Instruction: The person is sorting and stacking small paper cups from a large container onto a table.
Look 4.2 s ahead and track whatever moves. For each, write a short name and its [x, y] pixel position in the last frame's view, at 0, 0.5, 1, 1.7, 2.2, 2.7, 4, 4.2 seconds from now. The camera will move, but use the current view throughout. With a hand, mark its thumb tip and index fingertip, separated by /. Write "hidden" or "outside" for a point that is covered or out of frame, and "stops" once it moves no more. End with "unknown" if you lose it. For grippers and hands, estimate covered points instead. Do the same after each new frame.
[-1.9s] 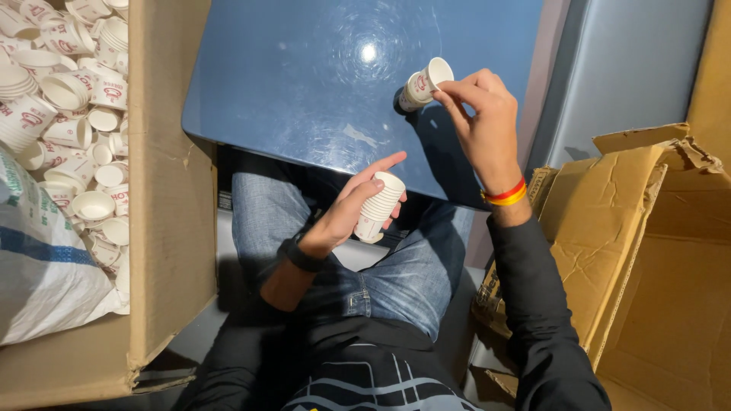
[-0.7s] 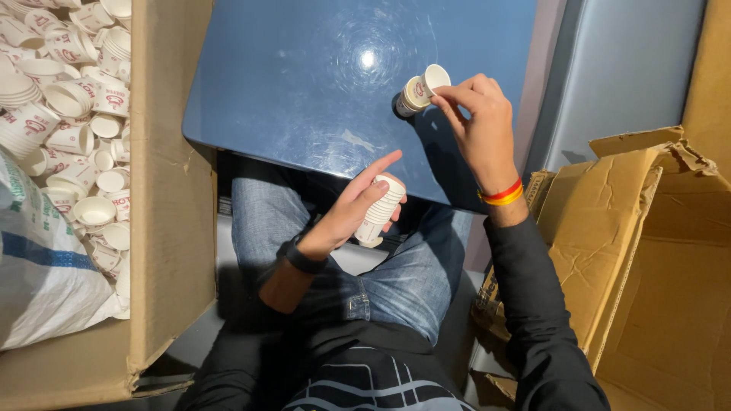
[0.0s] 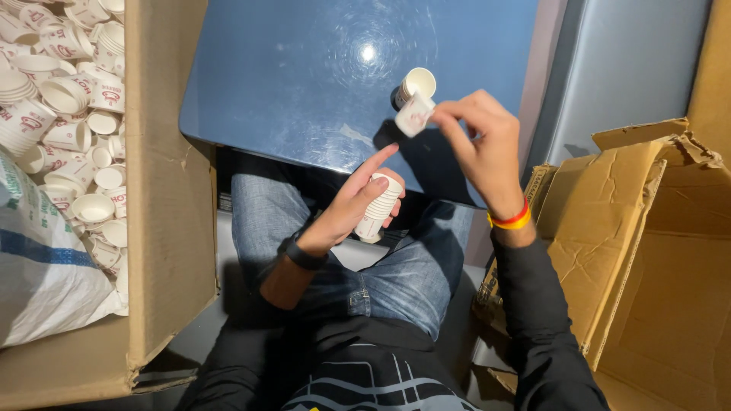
short stack of paper cups: [378, 205] [378, 203] [378, 204] [379, 203] [378, 204] [379, 138] [374, 120] [372, 124]
left hand: [387, 179]/[397, 147] [384, 174]/[392, 144] [387, 177]/[393, 143] [385, 171]/[392, 138] [382, 173]/[392, 138] [403, 164]/[383, 80] [395, 142]/[384, 103] [391, 138]/[384, 101]
right hand: [439, 116]/[438, 110] [409, 151]/[409, 134] [440, 107]/[442, 101] [403, 189]/[397, 183] [425, 103]/[435, 73] [409, 157]/[396, 142] [388, 142]/[384, 129] [398, 127]/[395, 113]

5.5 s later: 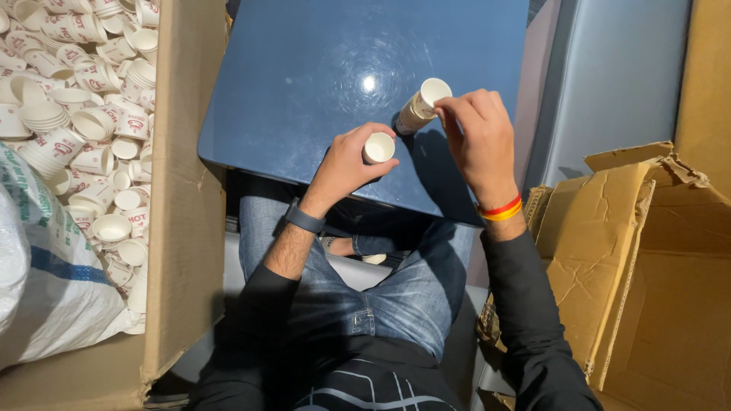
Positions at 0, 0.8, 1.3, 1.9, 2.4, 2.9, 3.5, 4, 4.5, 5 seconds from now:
short stack of paper cups: [378, 148] [379, 149] [378, 150] [377, 151] [377, 150] [374, 152] [375, 149] [375, 151] [374, 151] [419, 110]
white paper cup: hidden [380, 146] [430, 97] hidden hidden hidden hidden hidden hidden hidden
white paper cup: hidden hidden hidden [400, 121] [429, 100] hidden hidden hidden hidden hidden
white paper cup: hidden hidden hidden hidden hidden [388, 130] [426, 99] hidden hidden hidden
white paper cup: hidden hidden hidden hidden hidden hidden hidden [375, 150] [432, 92] hidden
left hand: [397, 163]/[390, 135] [391, 165]/[390, 134] [396, 164]/[391, 135] [396, 164]/[388, 118] [394, 165]/[388, 116] [389, 163]/[387, 113] [392, 164]/[389, 112] [387, 165]/[389, 112] [391, 164]/[385, 109] [443, 120]/[433, 96]
right hand: [438, 111]/[442, 103] [385, 169]/[387, 160] [438, 117]/[443, 96] [408, 139]/[413, 131] [426, 122]/[432, 107] [399, 147]/[400, 139] [416, 136]/[418, 121] [379, 170]/[380, 163] [435, 111]/[438, 100] [401, 135]/[425, 94]

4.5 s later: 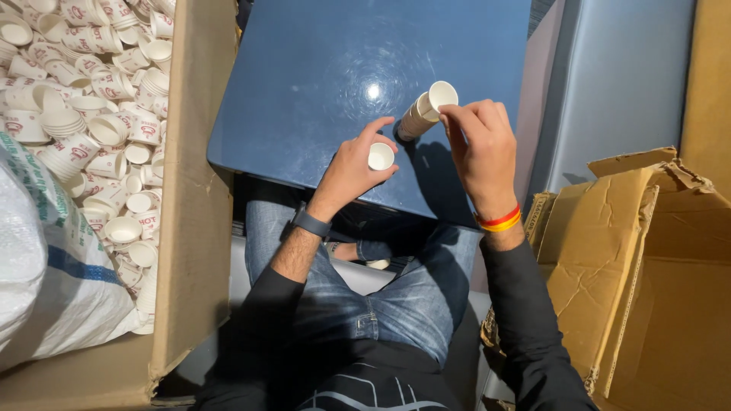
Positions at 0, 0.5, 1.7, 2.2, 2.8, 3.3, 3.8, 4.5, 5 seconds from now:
tall stack of paper cups: [419, 118] [424, 131] [420, 123] [426, 125] [444, 118] stops
short stack of paper cups: [380, 156] [426, 117] hidden hidden hidden hidden hidden hidden hidden
short stack of paper cups: hidden hidden hidden hidden [426, 140] [403, 195] [396, 187] stops
white paper cup: hidden hidden hidden hidden hidden [401, 192] [486, 106] [453, 105] hidden
white paper cup: hidden hidden hidden hidden hidden hidden hidden [394, 186] [481, 100]
left hand: [397, 170]/[392, 116] [449, 127]/[440, 103] unknown
right hand: [441, 118]/[444, 107] [407, 142]/[431, 101] [400, 139]/[423, 114] [401, 142]/[428, 114] [430, 151]/[478, 123] [420, 209]/[418, 202] [500, 122]/[504, 119] [403, 209]/[400, 199] [483, 120]/[491, 111]

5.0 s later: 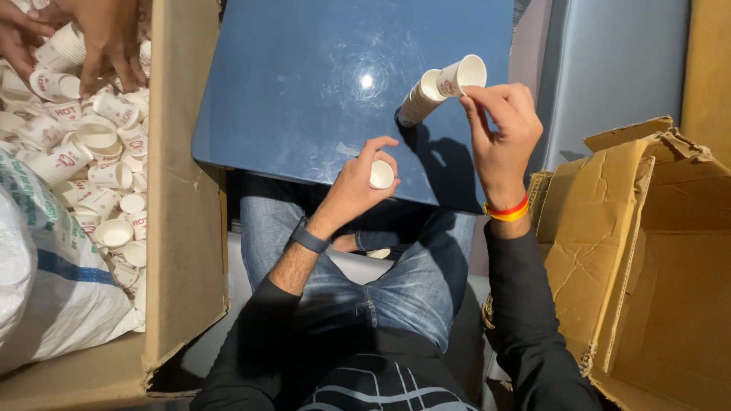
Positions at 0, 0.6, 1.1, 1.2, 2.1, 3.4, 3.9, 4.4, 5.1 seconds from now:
tall stack of paper cups: [421, 98] [421, 98] [421, 98] [421, 98] [417, 102] [417, 87] [434, 109] stops
short stack of paper cups: [380, 175] [380, 173] [379, 167] [380, 157] hidden hidden hidden hidden hidden
clear plastic sleeve: hidden hidden hidden hidden hidden hidden [389, 165] [384, 201] [399, 217]
white paper cup: [461, 76] [438, 85] hidden hidden hidden hidden hidden hidden hidden
white paper cup: hidden [381, 172] [450, 75] [442, 82] hidden hidden hidden hidden hidden
left hand: [399, 183]/[394, 143] [403, 186]/[386, 127] [391, 176]/[391, 137] [391, 158]/[393, 127] [294, 76]/[287, 47] [275, 33]/[263, 13] [321, 149]/[326, 150] [355, 223]/[321, 201] [393, 218]/[385, 190]
right hand: [463, 96]/[470, 86] [384, 193]/[386, 181] [446, 96]/[454, 86] [437, 104]/[448, 83] [395, 127]/[412, 107] [397, 114]/[419, 99] [431, 204]/[419, 182] [427, 207]/[434, 205] [412, 206]/[421, 199]

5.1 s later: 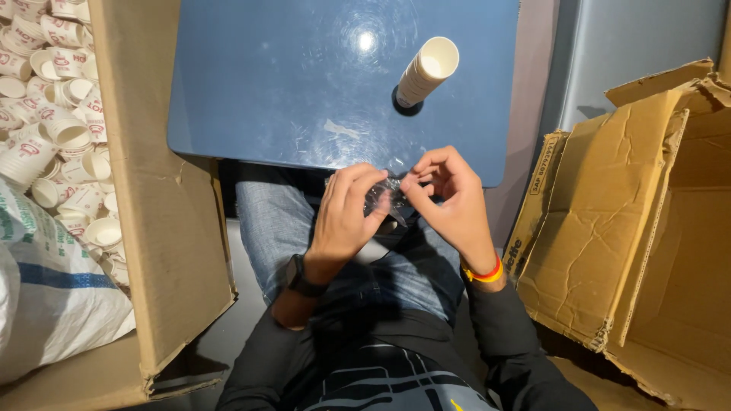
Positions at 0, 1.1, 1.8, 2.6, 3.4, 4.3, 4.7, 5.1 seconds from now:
tall stack of paper cups: [426, 72] [425, 70] [410, 176] [387, 182] [385, 200] [390, 179] [398, 170] [409, 133]
clear plastic sleeve: [391, 194] [358, 186] [363, 189] [373, 217] [385, 204] [390, 179] [397, 167] [409, 130]
left hand: [386, 195]/[373, 167] [378, 187]/[354, 162] [385, 197]/[366, 154] [408, 215]/[401, 165] [405, 233]/[399, 147] [379, 168]/[382, 163] [386, 154]/[400, 141] [411, 119]/[417, 98]
right hand: [405, 181]/[415, 172] [398, 93]/[452, 38] [382, 206]/[428, 133] [397, 196]/[387, 176] [410, 213]/[409, 203] [408, 170]/[406, 151] [416, 137]/[414, 128] [422, 124]/[427, 119]

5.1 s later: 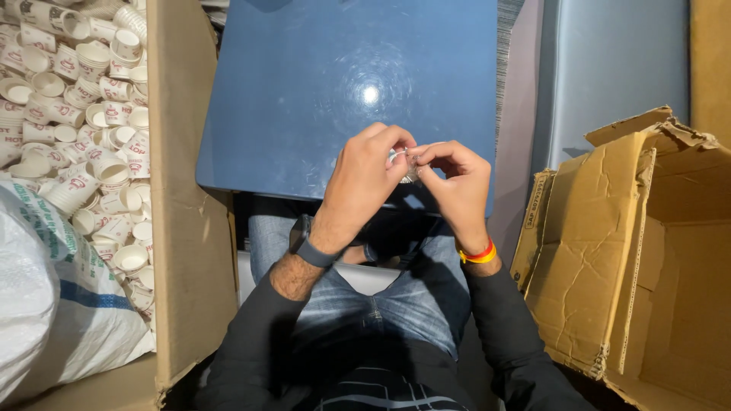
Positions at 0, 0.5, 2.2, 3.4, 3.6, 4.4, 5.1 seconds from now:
tall stack of paper cups: [405, 168] [411, 148] hidden hidden hidden hidden hidden
clear plastic sleeve: [405, 166] [411, 148] hidden hidden hidden hidden hidden
left hand: [407, 156]/[411, 140] [405, 143]/[405, 126] [419, 191]/[413, 176] [464, 256]/[464, 248] [542, 325]/[543, 312] [365, 260]/[365, 251] [338, 246]/[336, 234]
right hand: [417, 161]/[421, 157] [425, 140]/[424, 130] unknown

